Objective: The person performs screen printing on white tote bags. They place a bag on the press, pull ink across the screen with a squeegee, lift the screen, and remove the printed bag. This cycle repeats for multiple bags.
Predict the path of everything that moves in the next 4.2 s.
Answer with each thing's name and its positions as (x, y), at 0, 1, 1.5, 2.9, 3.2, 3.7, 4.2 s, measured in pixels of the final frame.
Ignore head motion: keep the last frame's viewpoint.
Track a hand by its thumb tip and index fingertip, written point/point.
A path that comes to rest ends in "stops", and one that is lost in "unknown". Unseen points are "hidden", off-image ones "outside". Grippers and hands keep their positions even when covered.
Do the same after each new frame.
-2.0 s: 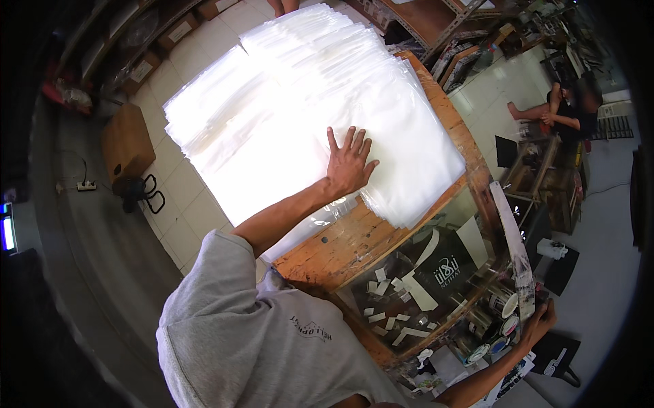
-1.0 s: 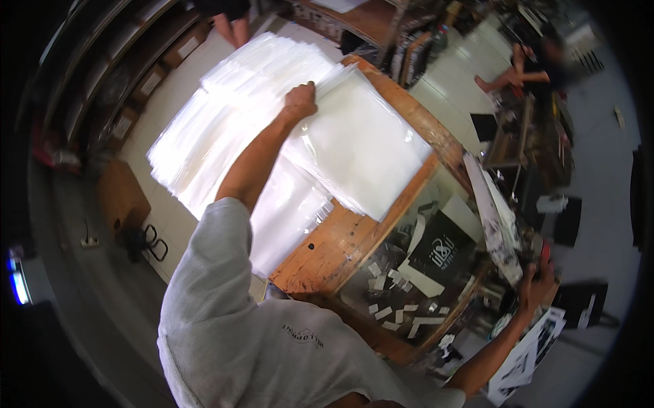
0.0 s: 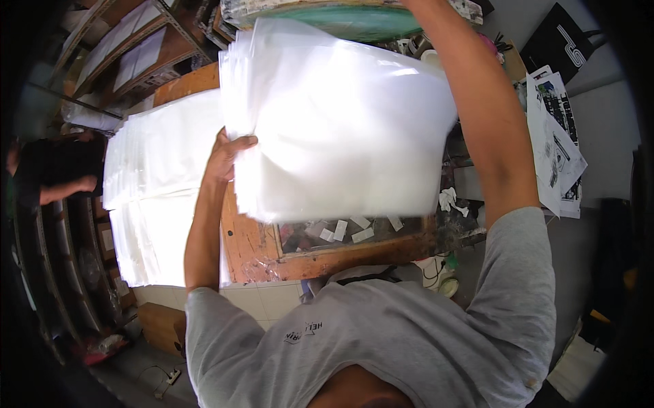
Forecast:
hinged screen printing frame: (342, 18) (302, 24) (319, 16) (340, 26) stops
stack of white plastic bags: (337, 128) (316, 134) (324, 139) (317, 142) stops
left hand: (254, 138)/(250, 120) (312, 72)/(306, 67) (324, 102)/(323, 83) (324, 111)/(341, 96) (330, 113)/(336, 107) (328, 118)/(341, 102) (330, 108)/(337, 79)
right hand: outside outside/(369, 5) outside/(375, 5) outside/(366, 12) stops

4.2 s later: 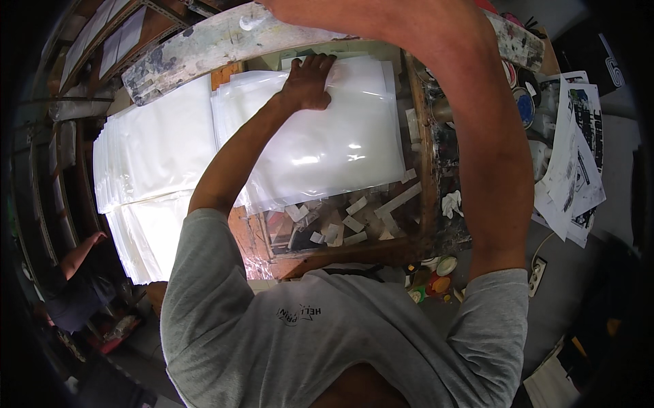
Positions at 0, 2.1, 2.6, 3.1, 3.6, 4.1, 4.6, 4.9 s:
hinged screen printing frame: (291, 31) hidden hidden (409, 50) (336, 112) (338, 104) stops
dark-handled squeegee: hidden hidden hidden hidden (333, 167) (328, 121) (317, 46) (325, 107)
left hand: (321, 92)/(328, 58) (378, 171)/(364, 145) (379, 175)/(367, 150) (382, 176)/(370, 150) (307, 194)/(312, 187) (313, 195)/(315, 197) (314, 198)/(313, 197) (315, 195)/(309, 193)

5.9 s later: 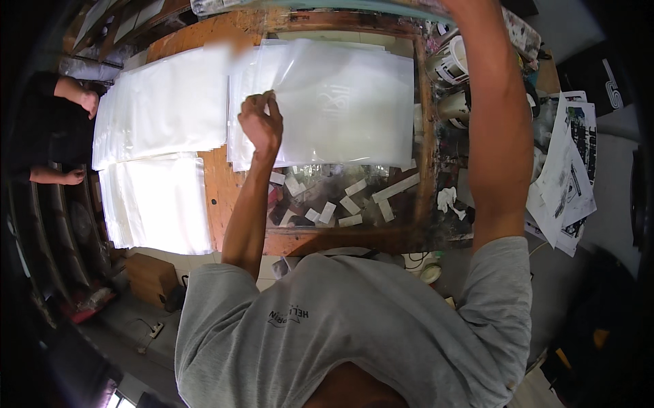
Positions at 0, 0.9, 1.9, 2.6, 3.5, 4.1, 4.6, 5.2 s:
hinged screen printing frame: (353, 6) (252, 11) (316, 23) (348, 89) (350, 90) (305, 34) (365, 11) (371, 13)
dark-handled squeegee: hidden hidden hidden (338, 139) (337, 145) outside hidden hidden
white plastic bag: (332, 102) (115, 61) (115, 61) (115, 61) (115, 61) (115, 61) (115, 61) hidden
white plastic bag: hidden (386, 141) (337, 167) hidden hidden (300, 120) (172, 136) outside
left hand: (266, 99)/(266, 96) (385, 136)/(383, 128) (379, 152)/(366, 128) (316, 170)/(318, 170) (313, 171)/(311, 168) (269, 108)/(262, 108) (228, 91)/(213, 84) (357, 80)/(364, 76)
right hand: outside outside outside (347, 152)/(333, 136) (353, 161)/(339, 139) (303, 3)/(369, 7) outside outside

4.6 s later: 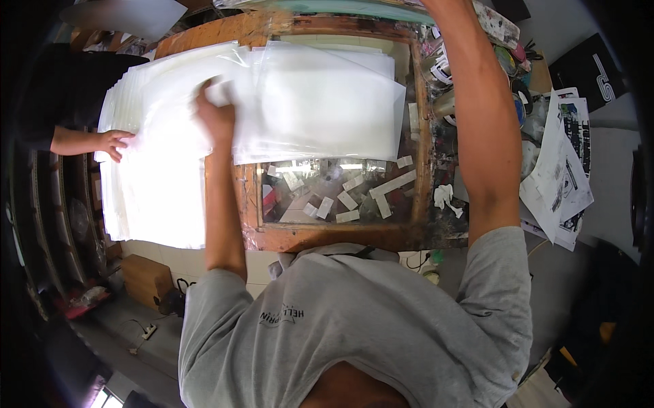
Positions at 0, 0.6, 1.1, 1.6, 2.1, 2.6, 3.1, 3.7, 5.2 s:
hinged screen printing frame: (358, 8) (363, 8) (352, 5) outside outside outside outside (359, 8) (226, 23)
white plastic bag: (179, 112) (130, 43) stops
white plastic bag: (329, 100) (339, 102) (338, 100) (334, 100) (337, 104) (336, 91) (328, 94) (332, 94) (344, 109)
left hand: (231, 89)/(216, 82) (354, 83)/(360, 79) (341, 77)/(342, 69) (340, 82)/(354, 81) (355, 91)/(355, 73) (361, 102)/(355, 78) (372, 92)/(368, 66) (368, 91)/(361, 66) (370, 164)/(366, 145)

